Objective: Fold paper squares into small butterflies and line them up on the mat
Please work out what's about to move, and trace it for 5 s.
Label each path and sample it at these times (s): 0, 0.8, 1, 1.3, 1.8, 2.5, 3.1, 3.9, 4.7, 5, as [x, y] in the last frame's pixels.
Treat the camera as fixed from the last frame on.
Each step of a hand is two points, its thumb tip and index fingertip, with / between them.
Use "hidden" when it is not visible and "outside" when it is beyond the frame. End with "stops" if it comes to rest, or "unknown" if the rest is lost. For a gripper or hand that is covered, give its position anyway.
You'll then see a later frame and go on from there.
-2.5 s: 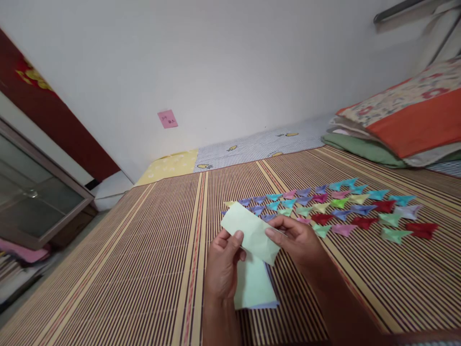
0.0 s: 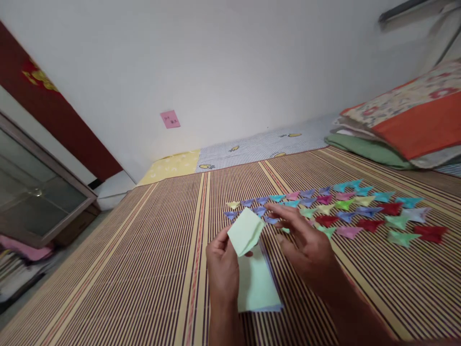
light green paper square: [246, 232] [253, 238] [246, 235] [245, 235] [244, 230] [233, 221] [242, 219] [258, 224] [263, 243] [249, 230]
left hand: [243, 232]/[244, 226] [232, 224]/[240, 223] [230, 226]/[225, 218] [241, 228]/[236, 225] [244, 229]/[239, 219] [234, 227]/[229, 217] [252, 229]/[248, 223] [260, 231]/[262, 228] [251, 233]/[249, 224] [241, 228]/[235, 221]
right hand: [278, 233]/[266, 207] [274, 237]/[257, 241] [272, 238]/[256, 247] [273, 235]/[258, 239] [269, 232]/[261, 222] [261, 235]/[258, 238] [266, 231]/[271, 240] [270, 234]/[268, 215] [273, 245]/[264, 244] [265, 243]/[258, 246]

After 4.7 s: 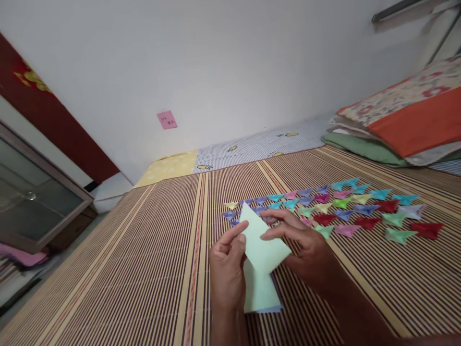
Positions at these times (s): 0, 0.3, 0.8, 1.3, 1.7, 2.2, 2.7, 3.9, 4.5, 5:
light green paper square: [261, 243] [247, 230] [251, 228] [255, 232] [253, 229] [269, 250] [271, 254] [262, 235] [260, 244] [269, 236]
left hand: [249, 233]/[247, 224] [239, 228]/[232, 221] [251, 230]/[252, 230] [260, 237]/[259, 235] [258, 236]/[258, 239] [261, 245]/[265, 248] [264, 249]/[267, 254] unknown
right hand: [271, 245]/[262, 243] [263, 242]/[256, 246] [267, 230]/[270, 239] [270, 231]/[275, 237] [277, 224]/[278, 215] [271, 231]/[267, 230] [270, 237]/[268, 239] [270, 227]/[264, 234] [273, 234]/[257, 228] [271, 222]/[272, 229]

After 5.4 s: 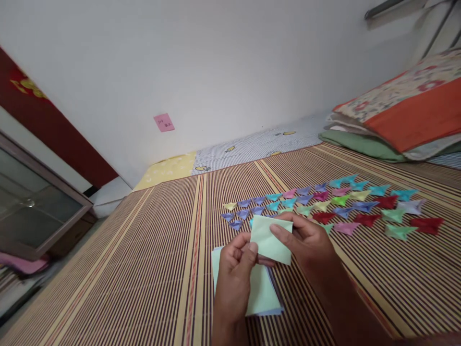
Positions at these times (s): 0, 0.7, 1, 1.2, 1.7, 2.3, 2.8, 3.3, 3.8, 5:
light green paper square: [269, 238] [265, 251] [254, 237] [251, 233] [255, 235] [257, 248] [256, 243] [254, 249] [251, 244] [249, 250]
left hand: [261, 238]/[267, 237] [251, 233]/[257, 251] [243, 230]/[249, 235] [241, 229]/[243, 232] [244, 230]/[245, 241] [245, 230]/[243, 233] [237, 235]/[248, 230] [234, 232]/[250, 235] [250, 237]/[246, 241] [246, 235]/[244, 240]
right hand: [270, 224]/[273, 230] [263, 230]/[260, 235] [261, 232]/[264, 237] [259, 233]/[263, 235] [256, 235]/[259, 243] [260, 231]/[263, 234] [267, 227]/[263, 230] [263, 238]/[261, 240] [256, 235]/[265, 244] [253, 236]/[262, 249]

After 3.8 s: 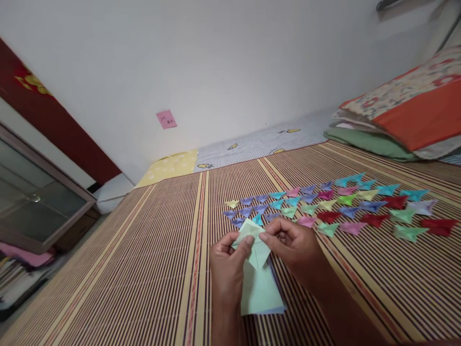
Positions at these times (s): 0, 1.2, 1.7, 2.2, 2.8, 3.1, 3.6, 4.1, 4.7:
light green paper square: [254, 242] [252, 248] [254, 251] [260, 253] [260, 252] [262, 252] [252, 245] stops
left hand: [253, 234]/[249, 239] [249, 233]/[247, 238] [253, 234]/[249, 239] [258, 237]/[255, 242] [262, 238]/[256, 242] [267, 242]/[259, 252] [250, 234]/[246, 238] [248, 237]/[245, 240] [250, 239]/[247, 242]
right hand: [260, 233]/[269, 243] [257, 234]/[266, 247] [257, 235]/[262, 243] [261, 234]/[268, 244] [263, 233]/[270, 242] [264, 233]/[270, 243] [256, 240]/[259, 244] [254, 240]/[261, 250] [250, 245]/[261, 255]

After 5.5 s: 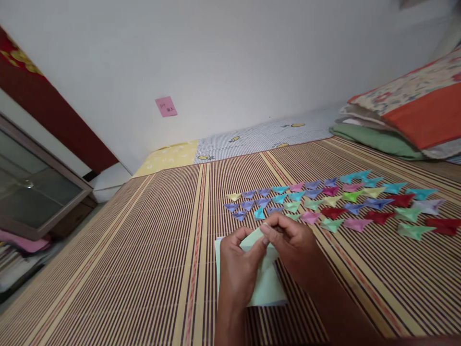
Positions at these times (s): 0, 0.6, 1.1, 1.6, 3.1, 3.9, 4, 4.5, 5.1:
light green paper square: [261, 243] [271, 241] [259, 239] [249, 220] [259, 230] [258, 225] [258, 225] [261, 229] [256, 232]
left hand: [270, 237]/[262, 247] [258, 233]/[264, 249] [251, 230]/[246, 233] [253, 225]/[245, 230] [257, 235]/[260, 228] [258, 228]/[252, 222] [257, 228]/[253, 223] [256, 226]/[248, 222] [252, 226]/[254, 232]
right hand: [262, 225]/[264, 237] [272, 220]/[273, 230] [268, 221]/[273, 232] [258, 230]/[263, 236] [262, 229]/[263, 238] [263, 227]/[265, 236] [263, 227]/[265, 237] [259, 229]/[266, 240] [259, 231]/[263, 241]

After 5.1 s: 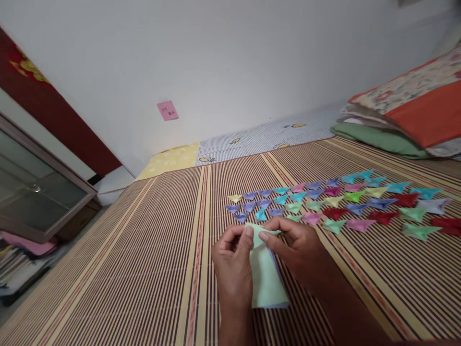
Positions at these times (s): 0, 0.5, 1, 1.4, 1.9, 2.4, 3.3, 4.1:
light green paper square: [257, 234] [258, 233] [254, 233] [263, 243] [267, 228] [270, 227] [247, 237] [264, 225]
left hand: [252, 227]/[254, 233] [256, 228]/[255, 233] [250, 227]/[247, 233] [262, 235]/[259, 244] [274, 235]/[263, 239] [253, 226]/[267, 246] [240, 227]/[242, 226] [247, 224]/[240, 228]
right hand: [260, 232]/[264, 243] [261, 231]/[267, 242] [263, 229]/[263, 217] [262, 239]/[263, 239] [266, 227]/[268, 233] [270, 228]/[272, 236] [254, 240]/[253, 232] [273, 229]/[269, 230]

